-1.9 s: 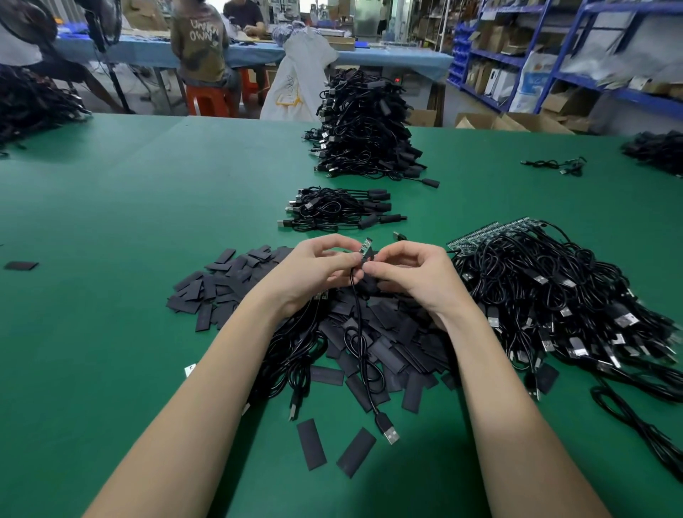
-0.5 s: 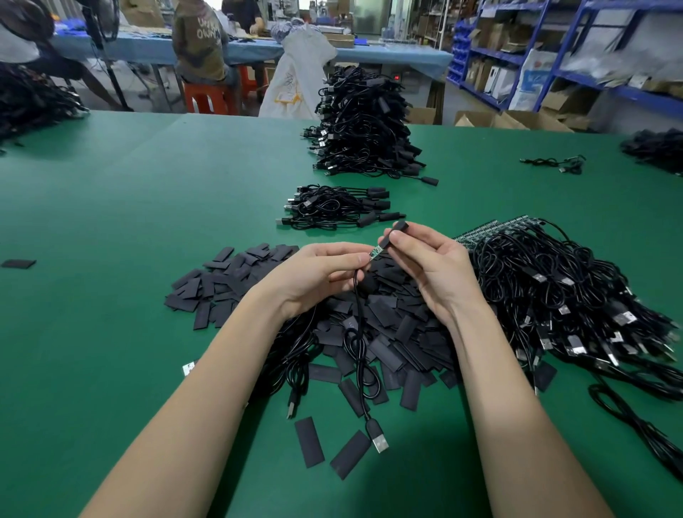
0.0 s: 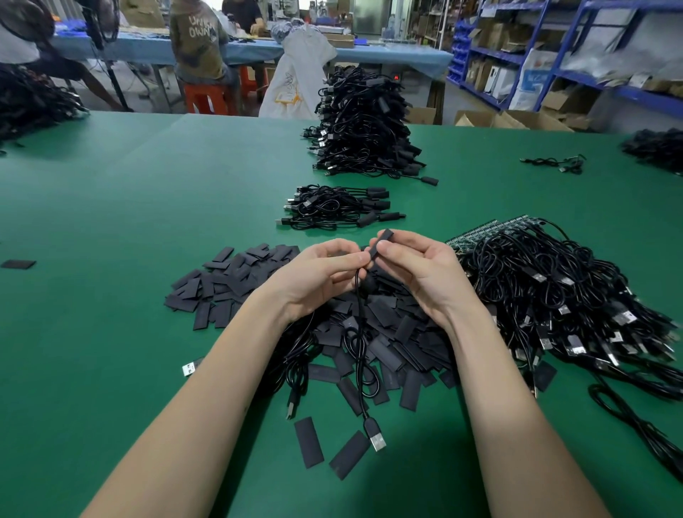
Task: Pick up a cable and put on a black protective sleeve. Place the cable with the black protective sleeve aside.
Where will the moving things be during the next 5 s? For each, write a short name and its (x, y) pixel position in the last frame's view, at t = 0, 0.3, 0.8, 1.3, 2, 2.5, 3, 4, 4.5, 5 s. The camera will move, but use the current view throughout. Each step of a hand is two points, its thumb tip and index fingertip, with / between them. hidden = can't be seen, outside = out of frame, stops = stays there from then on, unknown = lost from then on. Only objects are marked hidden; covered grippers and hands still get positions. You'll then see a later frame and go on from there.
black USB cable with circuit board: (361, 355) (358, 341) (354, 336) (355, 336) (356, 327) (324, 236) hidden hidden hidden hidden
black protective sleeve: (381, 242) (393, 235) (388, 238) (382, 240) (395, 242) (384, 192) hidden hidden hidden hidden
left hand: (369, 258)/(360, 253) (372, 261)/(366, 252) (372, 258)/(366, 252) (370, 257)/(363, 253) (377, 273)/(371, 282) (372, 200)/(369, 207) (365, 203)/(364, 197) (331, 244)/(308, 272) (327, 217)/(322, 270) (325, 214)/(325, 272)
right hand: (383, 247)/(379, 235) (395, 237)/(392, 231) (384, 240)/(384, 236) (378, 237)/(384, 223) (395, 239)/(402, 233) (421, 229)/(418, 230) (409, 233)/(402, 233) (322, 275)/(326, 276) (327, 273)/(334, 268) (345, 260)/(350, 256)

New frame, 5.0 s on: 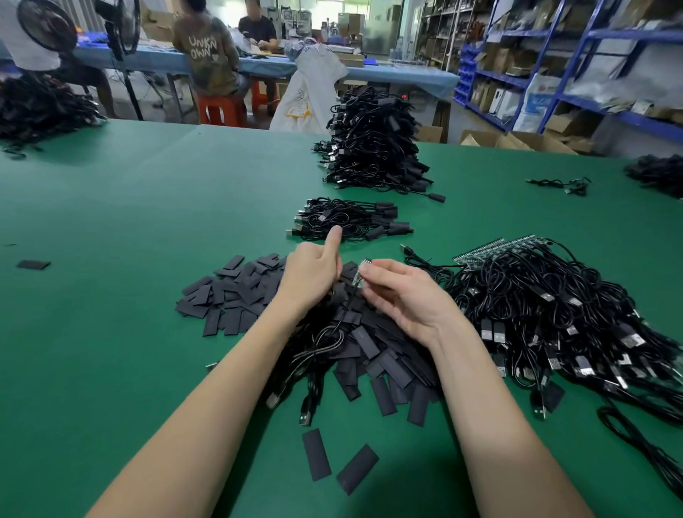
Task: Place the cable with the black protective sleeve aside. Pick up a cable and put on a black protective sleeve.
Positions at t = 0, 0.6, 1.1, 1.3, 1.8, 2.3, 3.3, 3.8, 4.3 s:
black USB cable with circuit board: (318, 344) (314, 330) (308, 332) (308, 332) (320, 329) (321, 331) (313, 335) (319, 333) (321, 328)
black protective sleeve: hidden hidden hidden hidden hidden (383, 276) (415, 257) (396, 266) (394, 265)
left hand: (338, 226)/(337, 282) (350, 269)/(347, 269) (337, 272)/(337, 270) (338, 271)/(338, 270) (371, 270)/(373, 264) (375, 275)/(377, 269) (380, 279)/(385, 278) (379, 274)/(381, 272) (384, 283)/(375, 276)
right hand: (357, 272)/(362, 268) (387, 263)/(380, 263) (346, 272)/(342, 265) (360, 269)/(348, 265) (370, 268)/(381, 269) (373, 283)/(383, 271) (404, 260)/(411, 255) (399, 266)/(398, 258) (397, 261)/(399, 257)

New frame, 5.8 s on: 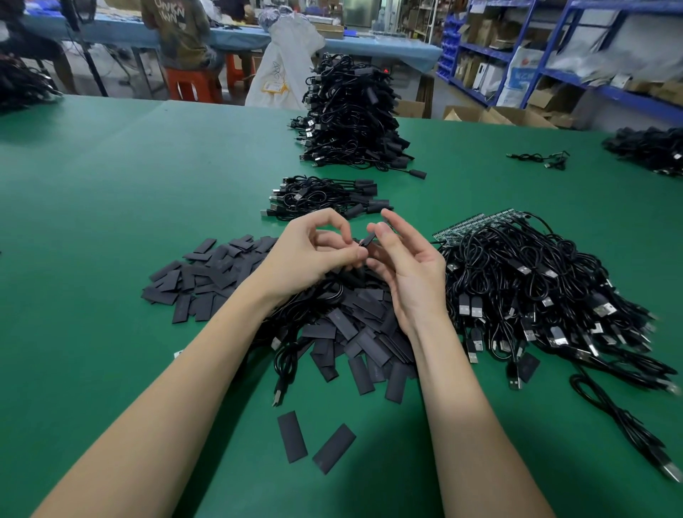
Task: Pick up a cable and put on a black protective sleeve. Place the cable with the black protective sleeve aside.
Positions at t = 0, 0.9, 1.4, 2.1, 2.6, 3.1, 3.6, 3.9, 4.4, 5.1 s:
black USB cable with circuit board: (309, 301) (311, 299) (307, 300) (302, 304) (306, 280) (304, 174) hidden hidden hidden hidden
black protective sleeve: (369, 239) (371, 242) (373, 243) (373, 243) (391, 198) hidden hidden hidden hidden hidden
black USB cable with circuit board: hidden hidden hidden hidden hidden (250, 340) (250, 340) (250, 340) (260, 333) (284, 348)
black USB cable with circuit board: hidden hidden hidden hidden hidden hidden hidden hidden (255, 329) (269, 329)
black USB cable with circuit board: (285, 362) (285, 362) (285, 362) (285, 362) (285, 362) (285, 362) (285, 362) (285, 362) (292, 346) (317, 354)
left hand: (363, 254)/(348, 243) (366, 252)/(351, 244) (364, 255)/(356, 250) (365, 252)/(360, 257) (379, 215)/(373, 219) (347, 184)/(351, 183) (322, 214)/(320, 212) (304, 263)/(305, 263) (328, 245)/(319, 238) (333, 248)/(340, 244)
right hand: (372, 229)/(378, 214) (374, 232)/(379, 220) (376, 233)/(381, 222) (378, 233)/(383, 224) (427, 216)/(415, 212) (410, 223)/(396, 225) (393, 223)/(380, 226) (334, 252)/(331, 260) (318, 250)/(327, 248) (334, 251)/(337, 247)

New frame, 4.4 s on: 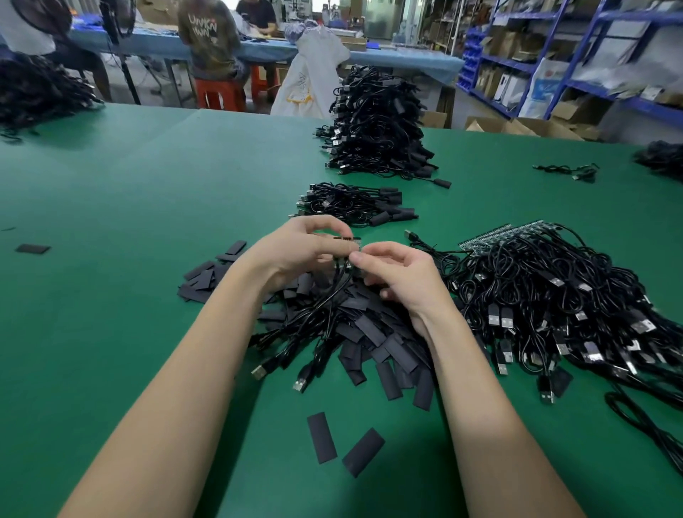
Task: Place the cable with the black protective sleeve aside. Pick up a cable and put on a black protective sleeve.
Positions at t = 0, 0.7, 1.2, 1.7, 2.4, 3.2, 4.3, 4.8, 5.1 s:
black USB cable with circuit board: (299, 331) (324, 347) (333, 347) (336, 342) (324, 336) (325, 333) (331, 335) stops
black protective sleeve: hidden hidden hidden hidden hidden hidden (381, 253) (405, 238) (408, 238)
black USB cable with circuit board: (286, 329) (301, 329) (305, 328) (288, 339) (288, 339) (288, 339) (288, 339) (288, 339) hidden
black USB cable with circuit board: (323, 347) (347, 357) (352, 362) (336, 367) stops
left hand: (358, 250)/(350, 242) (365, 253)/(372, 249) (366, 252)/(374, 249) (348, 237)/(337, 231) (334, 257)/(328, 248) (341, 255)/(336, 248) (372, 263)/(369, 255) (386, 267)/(386, 259) (388, 264)/(382, 257)
right hand: (350, 255)/(358, 253) (367, 256)/(368, 252) (370, 258)/(369, 254) (380, 251)/(373, 254) (334, 254)/(334, 255) (337, 246)/(340, 243) (376, 265)/(380, 253) (404, 242)/(400, 232) (409, 241)/(402, 231)

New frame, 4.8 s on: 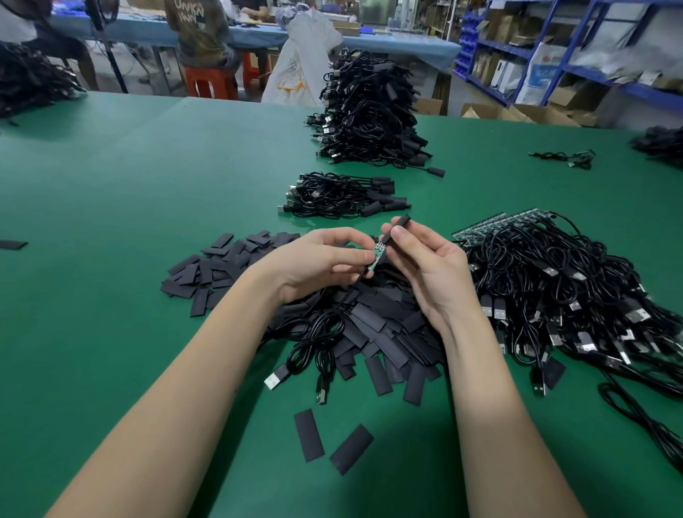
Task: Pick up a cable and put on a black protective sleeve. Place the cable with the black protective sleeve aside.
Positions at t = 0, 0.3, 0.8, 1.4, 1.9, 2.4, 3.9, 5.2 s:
black USB cable with circuit board: (317, 334) (316, 333) (300, 321) (308, 318) (322, 312) (326, 310) (330, 303) hidden
black protective sleeve: (396, 228) (398, 227) (398, 238) (390, 242) (403, 236) (395, 237) (392, 237) hidden
left hand: (377, 258)/(376, 250) (377, 254)/(371, 248) (373, 260)/(359, 250) (377, 253)/(363, 249) (375, 261)/(373, 253) (381, 253)/(378, 245) (377, 252)/(375, 258) (375, 190)/(376, 178)
right hand: (394, 232)/(391, 222) (399, 231)/(392, 221) (399, 239)/(390, 228) (386, 245)/(384, 237) (402, 235)/(398, 231) (396, 234)/(390, 233) (394, 232)/(398, 217) (391, 239)/(382, 238)

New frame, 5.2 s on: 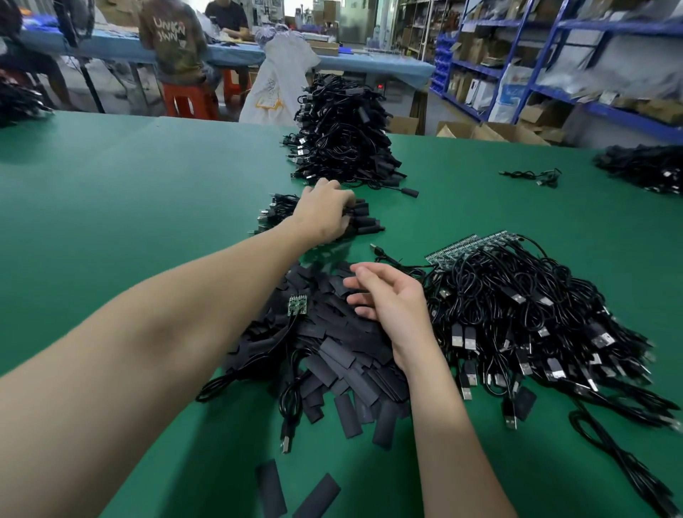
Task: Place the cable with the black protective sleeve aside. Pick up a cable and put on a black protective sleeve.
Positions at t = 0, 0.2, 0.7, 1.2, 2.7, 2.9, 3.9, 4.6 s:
black USB cable with circuit board: (254, 363) (254, 363) (250, 368) (238, 387) (261, 367) stops
black USB cable with circuit board: (290, 399) (290, 399) (296, 398) (299, 406) (305, 375) (296, 392) stops
black protective sleeve: hidden hidden hidden hidden hidden hidden (321, 324) (336, 276)
left hand: (347, 215)/(348, 202) (340, 220)/(339, 214) (311, 301)/(299, 296) (304, 296)/(302, 283) (306, 280)/(303, 273) (305, 264)/(297, 263) (309, 286)/(305, 278) (320, 288)/(311, 276)
right hand: (360, 269)/(352, 268) (357, 270)/(349, 269) (342, 272)/(334, 276) (313, 287)/(316, 281) (324, 282)/(326, 276) (328, 279)/(324, 279) (322, 334)/(317, 320) (334, 292)/(337, 275)

